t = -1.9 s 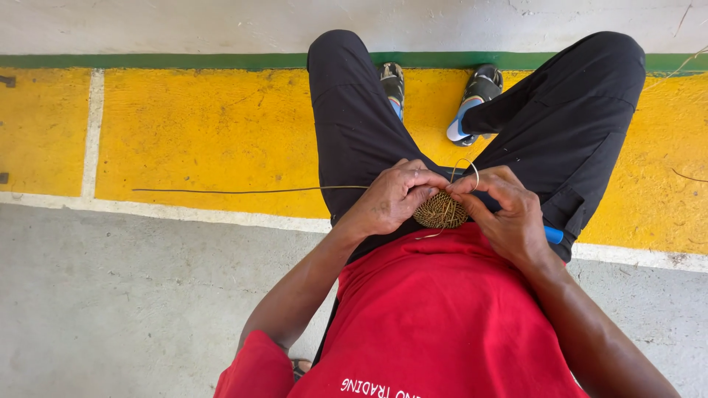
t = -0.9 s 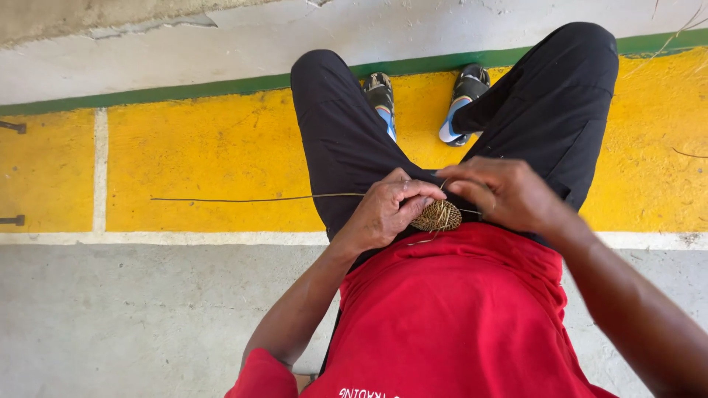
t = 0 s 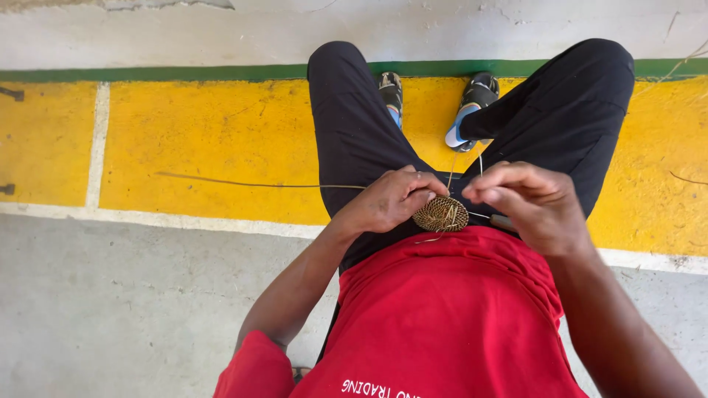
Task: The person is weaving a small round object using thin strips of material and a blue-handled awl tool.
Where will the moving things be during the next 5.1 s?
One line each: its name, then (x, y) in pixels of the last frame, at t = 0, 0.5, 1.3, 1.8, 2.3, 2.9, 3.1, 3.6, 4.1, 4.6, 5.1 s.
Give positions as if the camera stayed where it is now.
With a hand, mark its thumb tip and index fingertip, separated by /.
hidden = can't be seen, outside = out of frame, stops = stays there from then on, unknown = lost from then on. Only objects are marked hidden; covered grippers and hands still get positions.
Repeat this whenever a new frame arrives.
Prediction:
small round woven disc: (440, 213) (441, 217) (446, 218) (448, 216) (450, 219) (450, 219) (449, 218) (446, 220) (453, 221) (455, 219) (466, 226)
thin pale weaving strip: (479, 164) (477, 166) (462, 210) (483, 155) (472, 172) (472, 162) (473, 171) (467, 194) (470, 173) (472, 182) (476, 192)
left hand: (433, 198)/(444, 194) (438, 193)/(451, 188) (442, 202)/(455, 194) (444, 204)/(457, 196) (442, 206)/(457, 199) (447, 200)/(456, 197) (446, 200)/(457, 196) (446, 201)/(460, 196) (449, 205)/(463, 199) (453, 205)/(465, 201) (462, 207)/(460, 193)
right hand: (501, 194)/(488, 179) (463, 202)/(463, 195) (468, 208)/(464, 199) (504, 147)/(501, 142) (484, 159)/(503, 180) (484, 218)/(478, 199) (466, 202)/(466, 190) (462, 209)/(462, 197) (480, 172)/(476, 167) (465, 166)/(473, 170) (490, 173)/(481, 176)

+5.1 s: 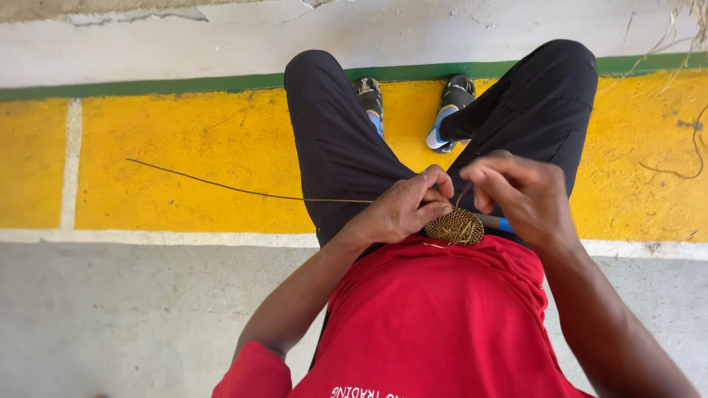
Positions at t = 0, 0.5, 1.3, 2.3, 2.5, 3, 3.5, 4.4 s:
small round woven disc: (455, 227) (435, 220) (429, 225) stops
thin pale weaving strip: (462, 192) (464, 202) (457, 184) (458, 184) (455, 189) (448, 193) (452, 203) (450, 171)
left hand: (450, 208)/(447, 194) (435, 203)/(439, 198) (432, 207)/(441, 204) (432, 203)/(440, 201) (431, 203)/(437, 200) (430, 204)/(439, 200) (427, 202)/(436, 198) (429, 208)/(437, 204)
right hand: (476, 174)/(467, 178) (470, 233)/(464, 224) (460, 200)/(459, 193) (460, 200)/(460, 193) (457, 207)/(457, 201) (449, 208)/(452, 200) (445, 213)/(448, 207) (465, 149)/(464, 145)

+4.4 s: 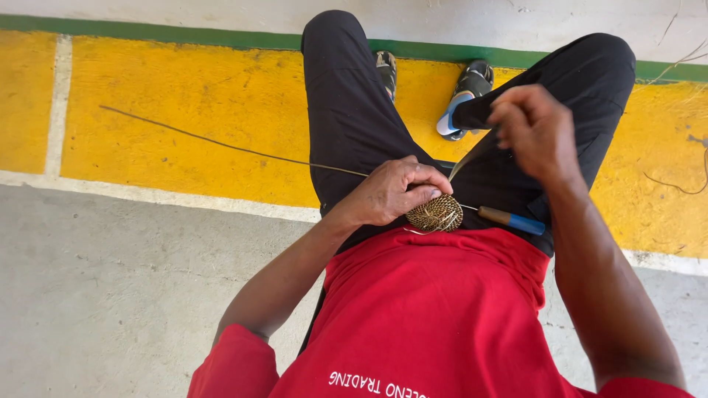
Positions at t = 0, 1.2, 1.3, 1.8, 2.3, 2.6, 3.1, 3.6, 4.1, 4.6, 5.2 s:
thin pale weaving strip: (462, 161) (461, 183) (461, 182) (453, 185) (454, 209) (451, 171) (453, 179) (455, 187) (471, 192) (470, 186) (470, 196)
right hand: (481, 139)/(480, 135) (457, 208)/(456, 197) (454, 201)/(455, 192) (452, 200)/(453, 190) (458, 188)/(453, 178) (480, 157)/(477, 148) (447, 174)/(447, 181) (458, 163)/(480, 175) (499, 216)/(483, 203) (461, 202)/(463, 192) (456, 203)/(459, 197)

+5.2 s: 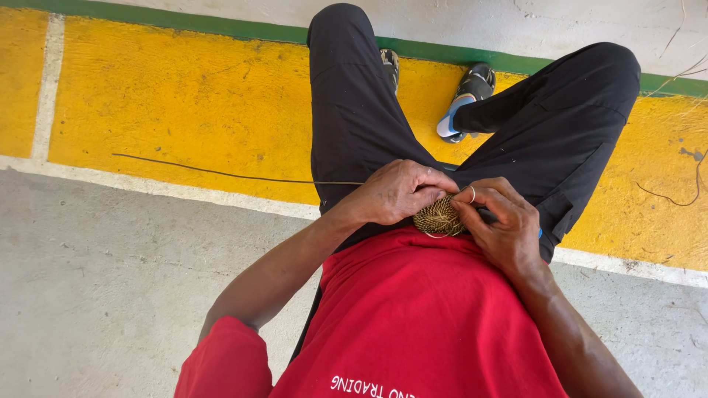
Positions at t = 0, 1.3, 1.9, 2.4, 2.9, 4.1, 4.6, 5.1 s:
small round woven disc: (439, 214) (447, 215) (447, 220) (445, 219) (445, 223) (430, 209) (415, 214) (412, 214)
thin pale weaving strip: (472, 193) (466, 207) (451, 225) (452, 190) (460, 184) (437, 177) (435, 198) (437, 190)
left hand: (443, 193)/(456, 189) (443, 202)/(459, 195) (438, 209)/(461, 200) (441, 203)/(456, 192) (443, 204)/(445, 200) (424, 202)/(425, 197) (376, 221)/(372, 214) (414, 222)/(388, 218)
right hand: (458, 200)/(462, 194) (474, 203)/(465, 191) (454, 205)/(445, 207) (475, 172)/(471, 167) (466, 162)/(477, 171) (459, 205)/(455, 192) (439, 231)/(436, 217) (438, 227)/(435, 214)

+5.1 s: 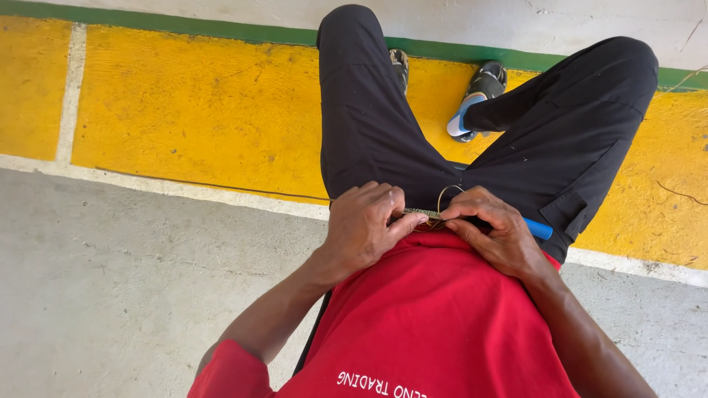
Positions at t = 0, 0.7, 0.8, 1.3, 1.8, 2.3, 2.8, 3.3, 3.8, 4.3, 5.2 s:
small round woven disc: (421, 213) (444, 203) (447, 204) (441, 208) (442, 213) (445, 211) (442, 210) (444, 212) (442, 213) (443, 212) (447, 228)
thin pale weaving strip: (447, 189) (441, 170) (446, 178) (458, 174) (462, 181) (470, 193) (468, 191) (473, 190) (469, 194) (470, 192) (460, 234)
left hand: (424, 222)/(398, 217) (437, 194)/(439, 186) (439, 193)/(441, 186) (444, 184)/(440, 181) (445, 192)/(450, 192) (448, 192)/(458, 191) (447, 188)/(457, 185) (447, 194)/(459, 186) (450, 193)/(444, 191) (449, 195)/(444, 194) (445, 223)/(446, 212)
right hand: (448, 226)/(445, 213) (457, 173)/(453, 168) (455, 168)/(452, 164) (458, 152)/(480, 164) (466, 172)/(477, 180) (472, 207)/(471, 198) (461, 205)/(465, 195) (462, 203)/(469, 195) (462, 206)/(466, 200) (460, 207)/(469, 200) (461, 223)/(453, 214)

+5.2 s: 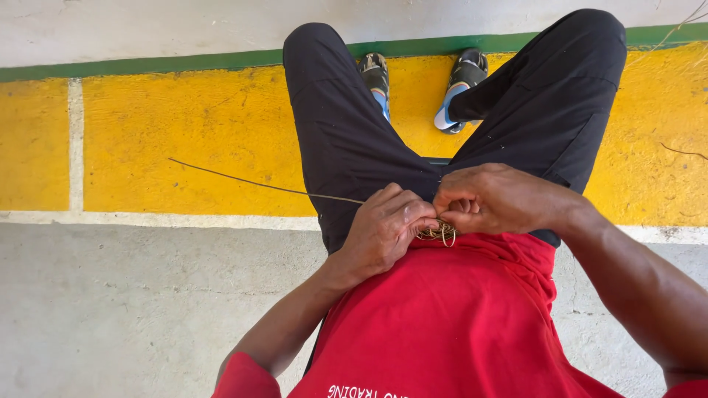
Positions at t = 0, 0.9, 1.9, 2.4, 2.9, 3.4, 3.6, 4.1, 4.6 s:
small round woven disc: (434, 230) (442, 215) (440, 214) (441, 215) (435, 212) (424, 201) (428, 198) (433, 201) (424, 196)
blue-handled awl: (476, 232) (476, 232) (476, 232) (476, 232) (476, 232) (489, 220) (459, 225) (450, 226) (458, 220)
thin pale weaving strip: (448, 234) (460, 178) hidden hidden (459, 198) (435, 176) (440, 176) (448, 190) (464, 169)
left hand: (432, 225)/(431, 215) (441, 201)/(441, 195) (439, 196)/(450, 189) (439, 197)/(450, 189) (432, 193)/(437, 187) (420, 200)/(408, 188) (427, 201)/(414, 188) (431, 211)/(420, 195) (414, 202)/(395, 186)
right hand: (447, 223)/(440, 215) (462, 165)/(462, 187) (464, 211)/(467, 200) (463, 207)/(469, 197) (471, 204)/(475, 190) (488, 227)/(500, 202) (451, 234)/(447, 203) (458, 228)/(449, 206) (461, 215)/(456, 188)

